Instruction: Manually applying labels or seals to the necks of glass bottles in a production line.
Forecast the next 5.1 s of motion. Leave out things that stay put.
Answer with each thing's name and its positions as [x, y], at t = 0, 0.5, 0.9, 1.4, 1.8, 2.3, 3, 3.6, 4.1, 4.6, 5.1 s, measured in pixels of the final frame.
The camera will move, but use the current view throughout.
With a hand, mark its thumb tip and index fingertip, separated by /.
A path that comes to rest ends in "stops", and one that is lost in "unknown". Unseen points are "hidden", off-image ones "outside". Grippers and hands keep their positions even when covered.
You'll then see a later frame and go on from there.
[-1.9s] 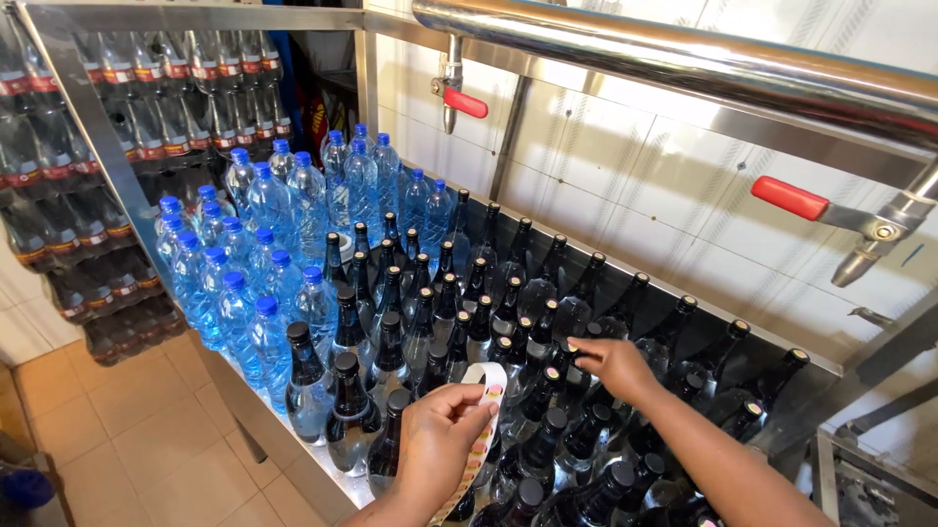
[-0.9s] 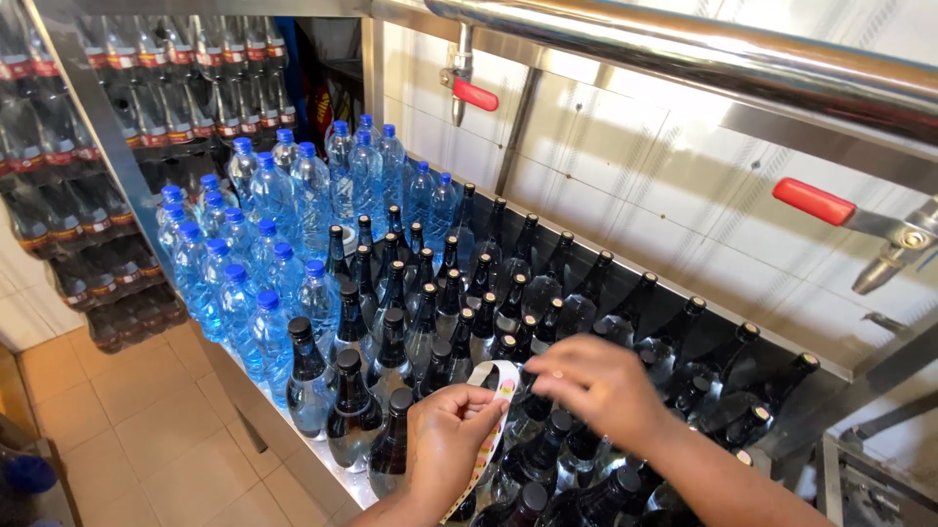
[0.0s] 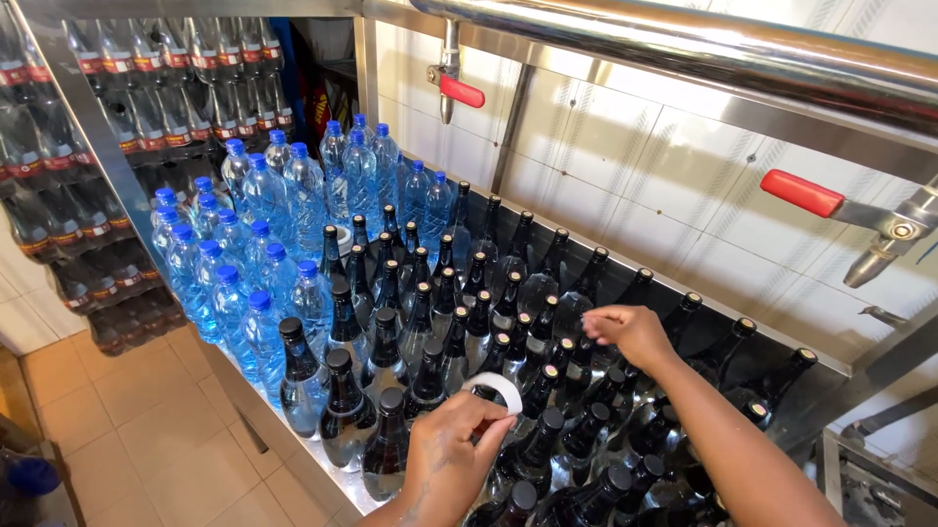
white backing strip with round stickers: [498, 388] [503, 398] [497, 399] [457, 417] [430, 471] [429, 523] [499, 474] [518, 397] [543, 390] [543, 422] [529, 388]
left hand: [512, 423]/[509, 416] [509, 424]/[506, 418] [504, 425]/[501, 423] [454, 384]/[445, 387] [403, 465]/[430, 386] outside [493, 505]/[517, 476] [529, 377]/[544, 384] [544, 409]/[545, 403] [565, 450]/[561, 452] [524, 394]/[538, 373]
right hand: [587, 322]/[582, 320] [609, 335]/[592, 313] [613, 345]/[587, 322] [531, 355]/[531, 341] [445, 518]/[444, 518] outside [658, 499]/[641, 481] [636, 475]/[636, 451] [689, 459]/[679, 435] [551, 457]/[552, 431] [605, 409]/[598, 394]

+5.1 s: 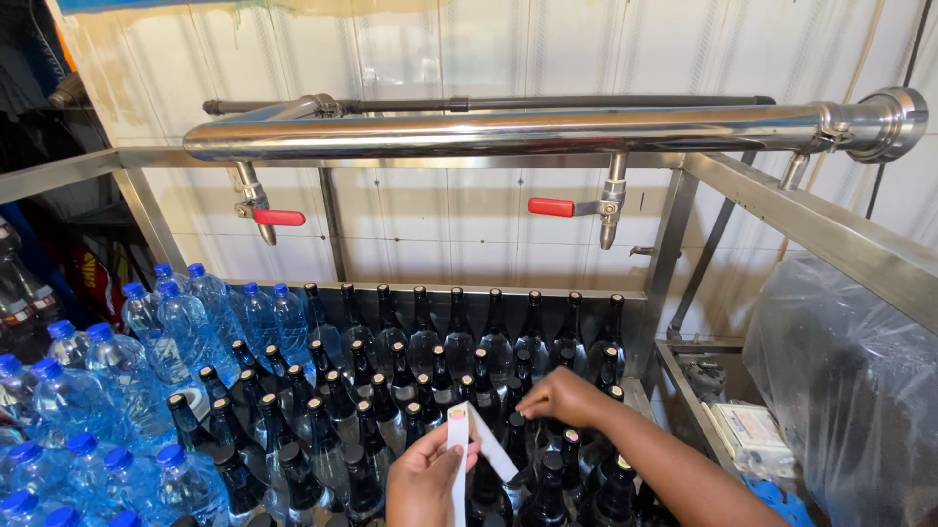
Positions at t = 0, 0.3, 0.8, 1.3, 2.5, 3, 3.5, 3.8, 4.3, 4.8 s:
white backing strip with round stickers: [460, 439] [449, 445] [455, 443] [452, 428] [445, 442] [438, 418] [432, 437] [460, 434] [456, 438] [453, 438]
left hand: [459, 447]/[461, 422] [453, 447]/[448, 422] [460, 451]/[451, 421] [460, 446]/[450, 418] [444, 443]/[445, 427] [442, 433]/[439, 418] [460, 439]/[461, 435] [457, 447]/[456, 423] [456, 451]/[450, 423] [454, 453]/[448, 422]
right hand: [524, 418]/[514, 410] [538, 435]/[508, 416] [552, 443]/[510, 421] [459, 440]/[447, 403] [518, 401]/[504, 384] [462, 431]/[446, 402] [457, 439]/[445, 432] [514, 374]/[506, 374] [571, 405]/[555, 388] [576, 407]/[557, 394]

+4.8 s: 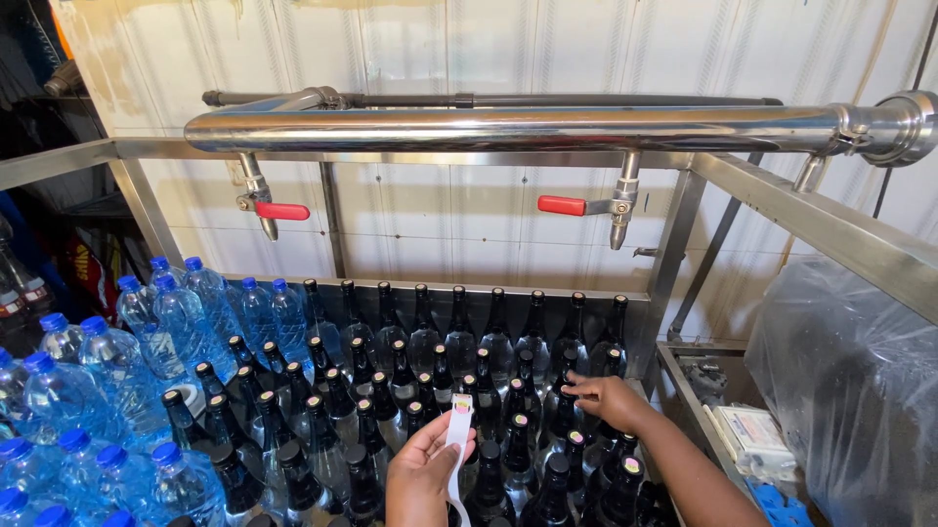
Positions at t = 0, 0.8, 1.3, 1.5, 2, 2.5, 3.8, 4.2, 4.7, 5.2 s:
white backing strip with round stickers: [457, 432] [479, 445] [469, 429] [461, 432] [444, 429] [462, 434] [458, 435] [475, 418] outside [498, 474]
left hand: [459, 447]/[452, 416] [479, 440]/[485, 425] [475, 473]/[458, 414] [471, 473]/[448, 414] [461, 456]/[429, 405] [462, 428]/[466, 422] [464, 462]/[454, 431] [476, 466]/[471, 427] outside outside/[502, 472]
right hand: [578, 404]/[559, 391] [483, 425]/[477, 431] [534, 356]/[522, 343] [542, 361]/[522, 347] [530, 359]/[535, 345] [460, 448]/[446, 422] [574, 370]/[565, 350] [543, 374]/[533, 346] outside/[529, 518] outside/[587, 503]

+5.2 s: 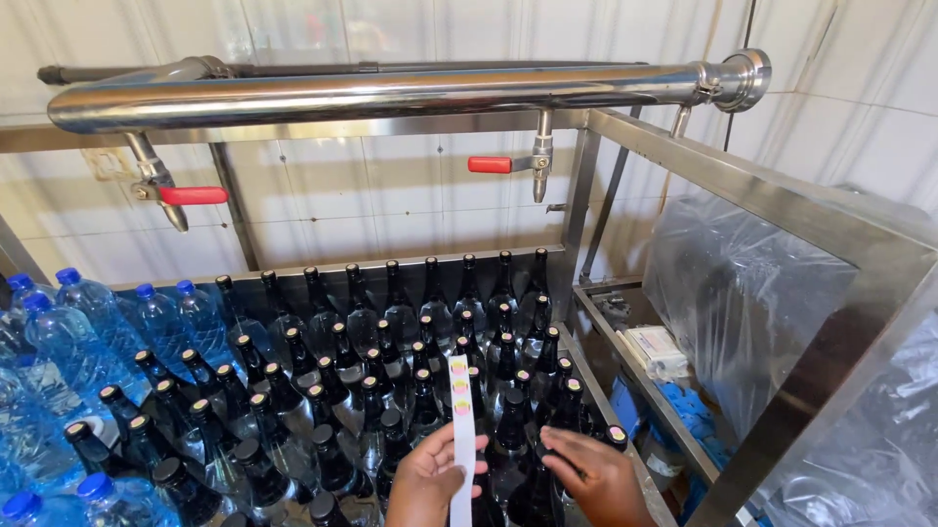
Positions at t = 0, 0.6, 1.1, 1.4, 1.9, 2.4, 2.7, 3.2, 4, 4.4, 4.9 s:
white backing strip with round stickers: [463, 425] [486, 429] [512, 430] [500, 438] [451, 417] [448, 425] [454, 427] [450, 436] [424, 429] [417, 433] [425, 433]
left hand: [463, 474]/[466, 423] [478, 478]/[480, 422] [513, 475]/[515, 433] [496, 462]/[508, 436] [450, 438]/[464, 423] [446, 433]/[455, 420] [452, 440]/[459, 420] [444, 455]/[456, 431] [423, 450]/[425, 422] [418, 449]/[410, 415] [423, 455]/[422, 412]
right hand: [547, 461]/[543, 430] [546, 467]/[538, 449] [515, 441]/[507, 425] [514, 421]/[501, 423] [530, 408]/[509, 385] [524, 404]/[509, 391] [464, 441]/[460, 403] [459, 417]/[451, 423] [465, 392]/[453, 382] [478, 407]/[447, 386] [468, 411]/[453, 380]

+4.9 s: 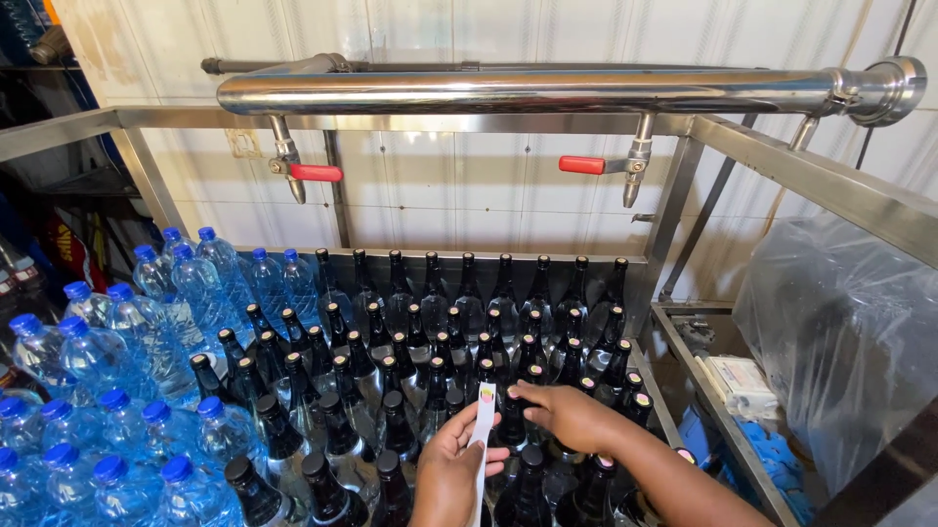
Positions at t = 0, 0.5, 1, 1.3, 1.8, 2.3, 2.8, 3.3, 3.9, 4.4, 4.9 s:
white backing strip with round stickers: [484, 422] [499, 448] [478, 443] [470, 450] [390, 464] [367, 495] outside outside outside hidden hidden
left hand: [480, 441]/[484, 401] [481, 469]/[518, 439] [458, 472]/[490, 441] [451, 477]/[482, 444] [394, 455]/[408, 429] [349, 502]/[335, 435] outside outside/[374, 475] outside outside outside
right hand: [527, 409]/[516, 377] [510, 432]/[501, 440] [529, 470]/[525, 436] [530, 475]/[524, 446] [526, 465]/[531, 420] [397, 495]/[400, 497] outside outside outside outside outside

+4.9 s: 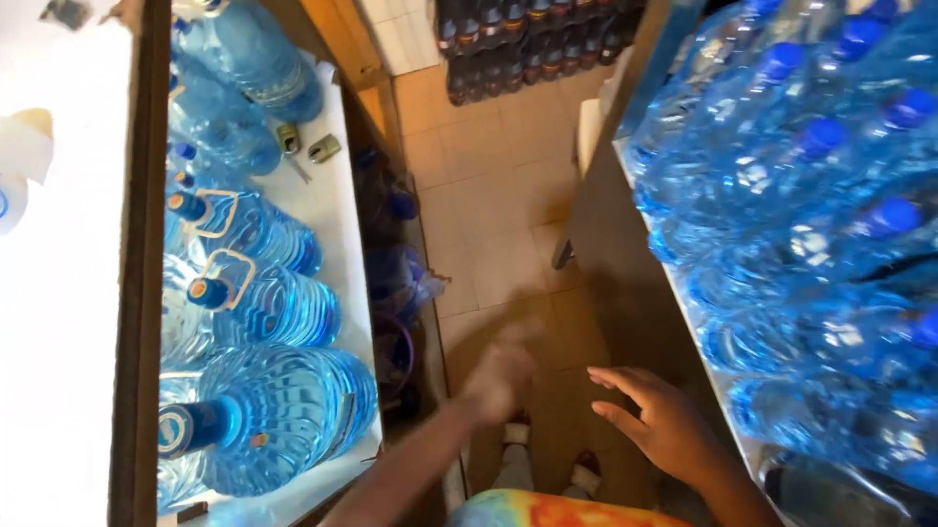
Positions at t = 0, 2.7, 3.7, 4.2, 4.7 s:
left hand: [504, 357]/[498, 367] outside outside outside outside

